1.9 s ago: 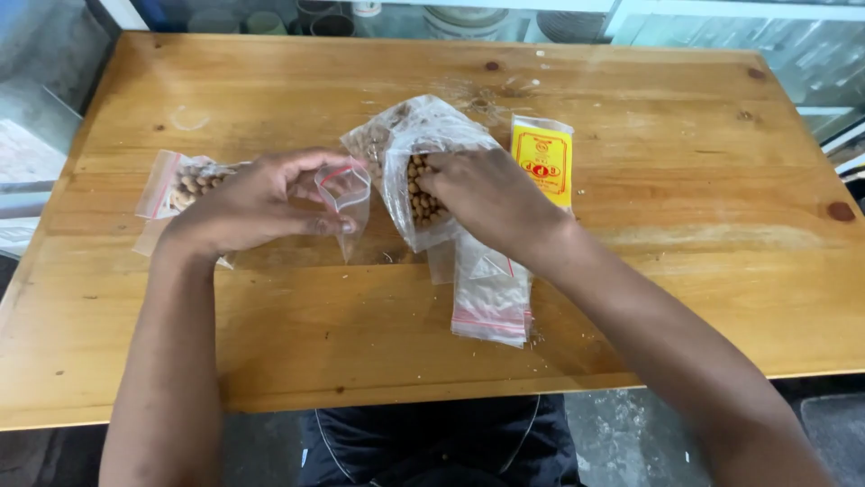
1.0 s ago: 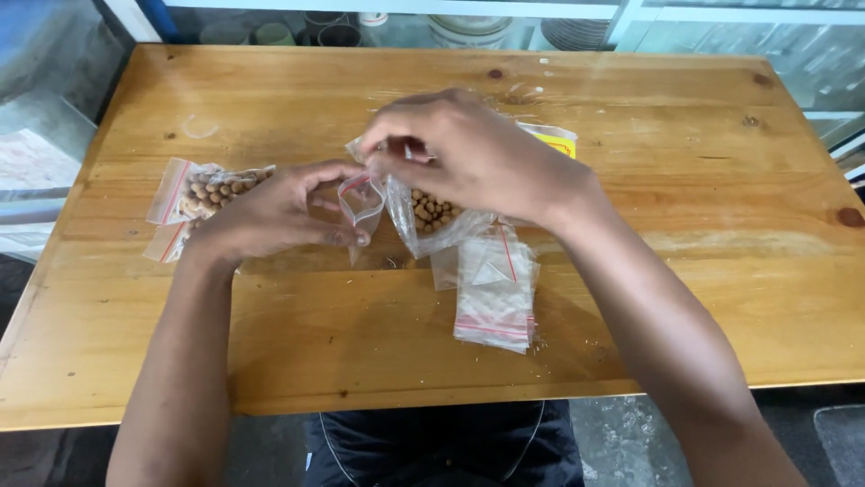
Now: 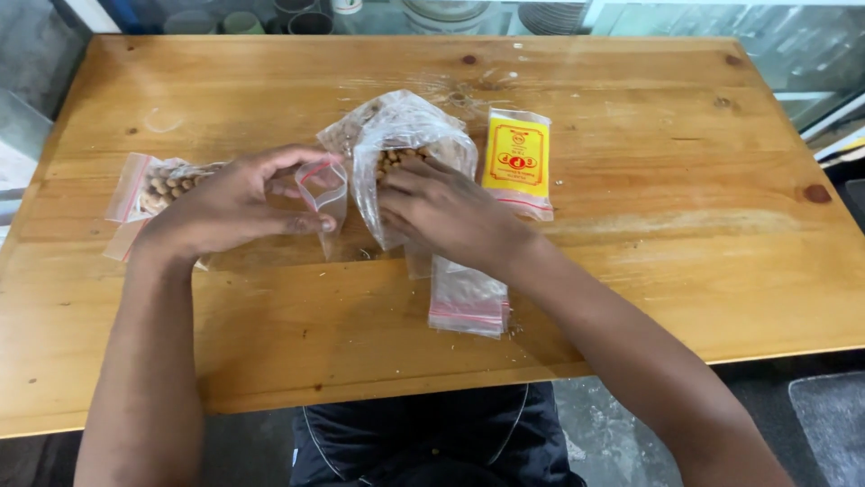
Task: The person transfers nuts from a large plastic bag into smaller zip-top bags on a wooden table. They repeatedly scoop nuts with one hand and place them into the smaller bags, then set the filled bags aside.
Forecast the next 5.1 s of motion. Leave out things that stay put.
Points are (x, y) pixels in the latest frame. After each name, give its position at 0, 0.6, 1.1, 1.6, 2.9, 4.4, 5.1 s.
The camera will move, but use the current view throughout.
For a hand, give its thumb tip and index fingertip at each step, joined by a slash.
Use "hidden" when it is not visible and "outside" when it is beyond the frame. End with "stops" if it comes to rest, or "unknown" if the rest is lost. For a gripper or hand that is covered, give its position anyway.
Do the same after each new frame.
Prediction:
left hand: (331, 227)/(349, 164) (331, 223)/(345, 162) (327, 219)/(341, 157) (328, 224)/(345, 158) (323, 213)/(335, 154) stops
right hand: (387, 217)/(383, 214) (414, 192)/(398, 170) (433, 198)/(399, 197) (390, 201)/(372, 176) (394, 203)/(370, 201) (396, 184)/(384, 176) (395, 189)/(391, 197)

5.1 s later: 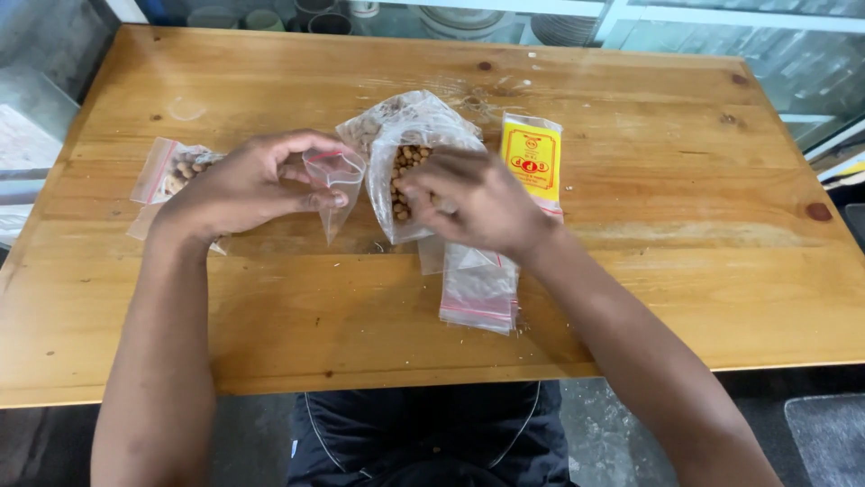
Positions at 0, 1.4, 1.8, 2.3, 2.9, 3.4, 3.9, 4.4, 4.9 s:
small clear zip-top bag with red seal: (334, 187) (340, 190) (342, 194) (355, 200) (348, 198) (350, 192) (348, 192) (350, 195) (354, 203)
left hand: (345, 210)/(351, 153) (353, 215)/(358, 151) (353, 216)/(359, 153) (363, 241)/(378, 173) (355, 234)/(365, 171) (357, 230)/(363, 162) (356, 232)/(368, 166) (362, 228)/(370, 167) (364, 243)/(375, 179)
right hand: (412, 186)/(407, 194) (406, 211)/(400, 199) (405, 207)/(396, 200) (386, 186)/(382, 159) (406, 190)/(403, 191) (400, 205)/(400, 204) (403, 189)/(388, 178) (410, 180)/(396, 173) (380, 179)/(366, 171)

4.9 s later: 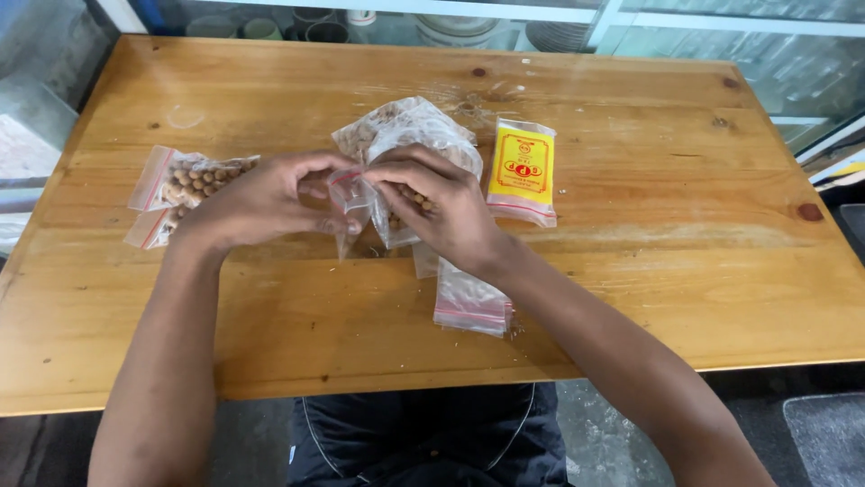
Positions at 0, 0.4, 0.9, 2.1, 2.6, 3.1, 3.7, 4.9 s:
small clear zip-top bag with red seal: (350, 206) (343, 193) stops
left hand: (360, 245)/(371, 182) (352, 225)/(357, 163) (351, 221)/(352, 158) (347, 219)/(351, 157) stops
right hand: (375, 182)/(362, 174) (434, 165)/(450, 196) (450, 217)/(446, 228) (421, 209)/(400, 201) (413, 206)/(418, 203) (419, 219)/(420, 204) (419, 215)/(395, 208) (416, 182)/(395, 173)

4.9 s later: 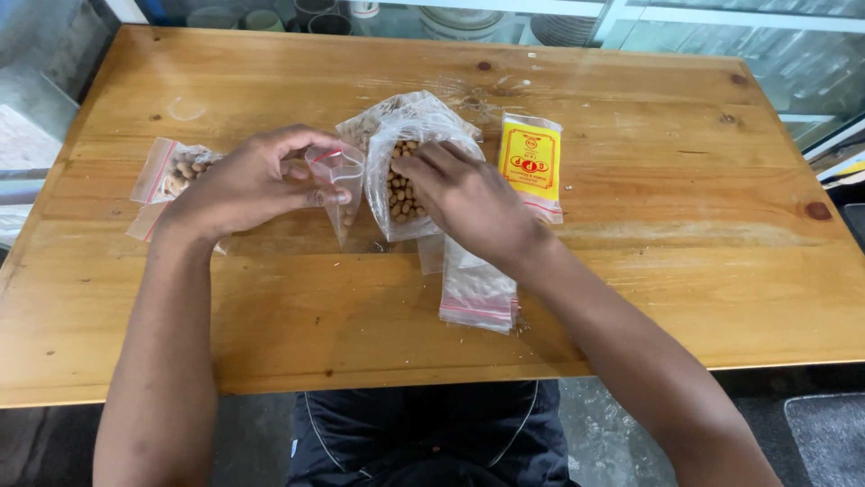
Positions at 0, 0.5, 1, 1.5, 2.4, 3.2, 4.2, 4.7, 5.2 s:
small clear zip-top bag with red seal: (339, 185) (340, 187) (339, 189) (339, 187) (337, 190) (336, 191) (362, 220) (357, 215) (360, 212)
left hand: (346, 210)/(350, 150) (351, 215)/(351, 150) (348, 216)/(352, 154) (346, 213)/(350, 153) (345, 215)/(347, 155) (348, 218)/(348, 157) (360, 244)/(378, 192) stops
right hand: (417, 177)/(396, 168) (414, 218)/(399, 196) (420, 202)/(398, 193) (418, 201)/(397, 181) (403, 212)/(399, 211) (411, 214)/(399, 202) (409, 222)/(412, 211) (399, 215)/(394, 200) (403, 190)/(385, 167)

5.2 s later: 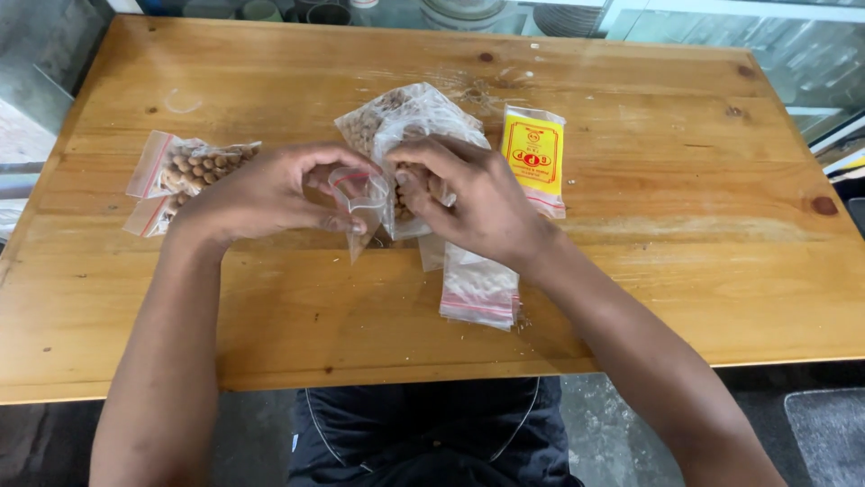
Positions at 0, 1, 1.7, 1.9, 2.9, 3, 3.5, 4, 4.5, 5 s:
small clear zip-top bag with red seal: (359, 206) (343, 197) (350, 203) (352, 203) (330, 176) (330, 178) (335, 179) (319, 141) (315, 139) (320, 144)
left hand: (366, 239)/(378, 178) (354, 219)/(365, 165) (358, 232)/(370, 175) (361, 240)/(374, 177) (338, 198)/(352, 143) (340, 196)/(352, 149) (344, 196)/(356, 150) (324, 156)/(326, 103) (335, 156)/(317, 99) (339, 162)/(320, 107)
right hand: (403, 183)/(384, 159) (432, 186)/(393, 166) (395, 186)/(388, 176) (402, 170)/(390, 155) (421, 194)/(381, 188) (415, 199)/(412, 211) (419, 196)/(394, 150) (394, 208)/(390, 210) (400, 222)/(400, 196) (398, 184)/(400, 177)

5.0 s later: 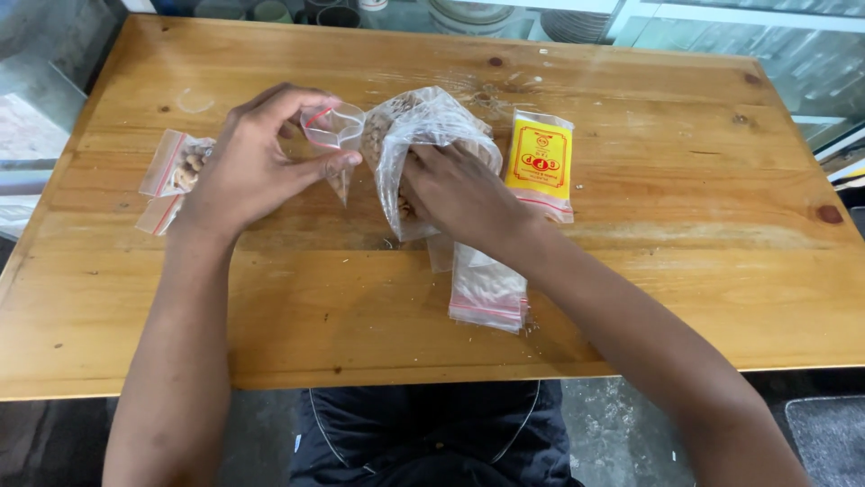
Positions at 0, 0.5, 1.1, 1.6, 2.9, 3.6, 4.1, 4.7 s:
small clear zip-top bag with red seal: (335, 143) (339, 136) (337, 146) (335, 141) (319, 135) (369, 217) (378, 222) (368, 214)
left hand: (354, 161)/(337, 106) (349, 150)/(341, 96) (352, 160)/(340, 108) (349, 149)/(341, 99) (333, 139)/(321, 91) (367, 239)/(395, 196) (372, 260)/(400, 201) (374, 248)/(390, 190)
right hand: (409, 184)/(411, 177) (437, 175)/(401, 151) (452, 173)/(441, 182) (459, 172)/(493, 176) (401, 166)/(384, 133) (455, 184)/(419, 156) (430, 190)/(412, 179) (408, 177)/(406, 150)

